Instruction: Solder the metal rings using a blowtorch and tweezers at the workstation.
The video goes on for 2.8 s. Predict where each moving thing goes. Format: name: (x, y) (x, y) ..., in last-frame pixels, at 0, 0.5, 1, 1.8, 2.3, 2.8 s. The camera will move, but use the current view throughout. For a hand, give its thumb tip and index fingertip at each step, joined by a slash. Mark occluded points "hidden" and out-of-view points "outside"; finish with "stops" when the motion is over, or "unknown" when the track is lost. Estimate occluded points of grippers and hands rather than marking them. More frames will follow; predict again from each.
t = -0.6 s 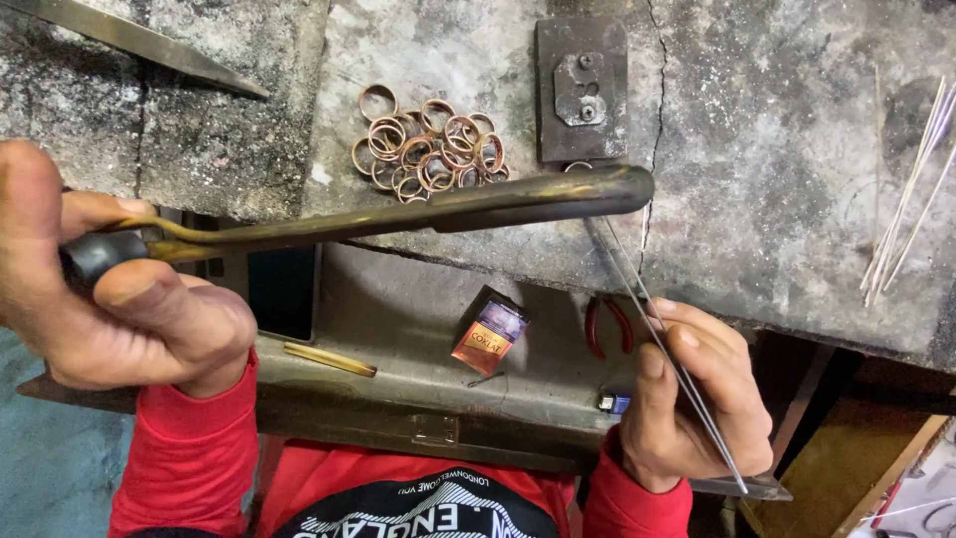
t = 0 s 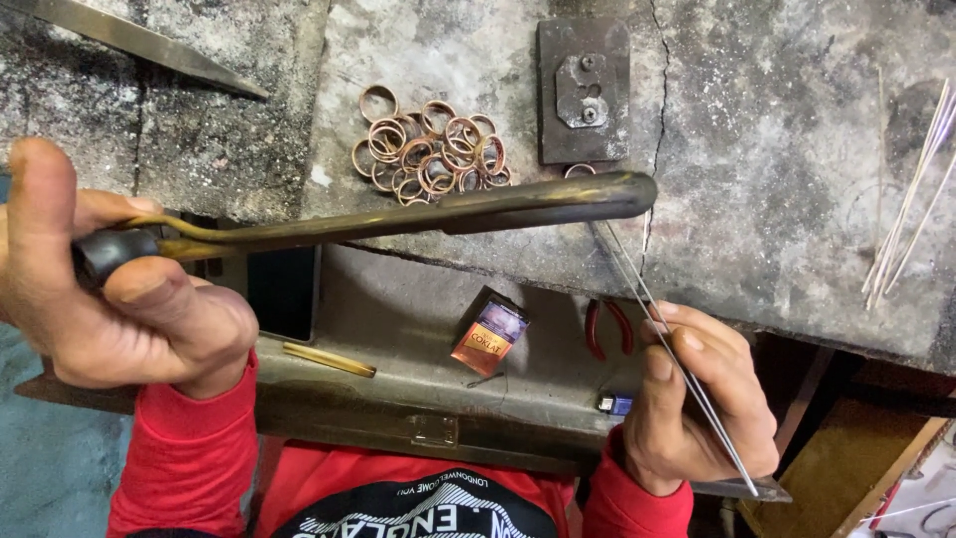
long brass blowtorch: (363, 224) (362, 224) (337, 175) (335, 169) (337, 178) (333, 182)
long steel tweezers: (678, 362) (679, 362) (712, 343) (675, 333) (673, 351) (764, 323)
copper ring: (580, 173) (580, 173) (580, 173) (605, 186) (607, 210) (660, 230)
left hand: (136, 279)/(37, 164) (132, 279)/(33, 163) (91, 256)/(3, 139) (113, 246)/(14, 145) (112, 237)/(30, 141) (123, 238)/(66, 141)
right hand: (664, 356)/(683, 342) (668, 355)/(683, 341) (703, 348)/(731, 325) (670, 334)/(690, 339) (668, 358)/(692, 367) (810, 343)/(790, 331)

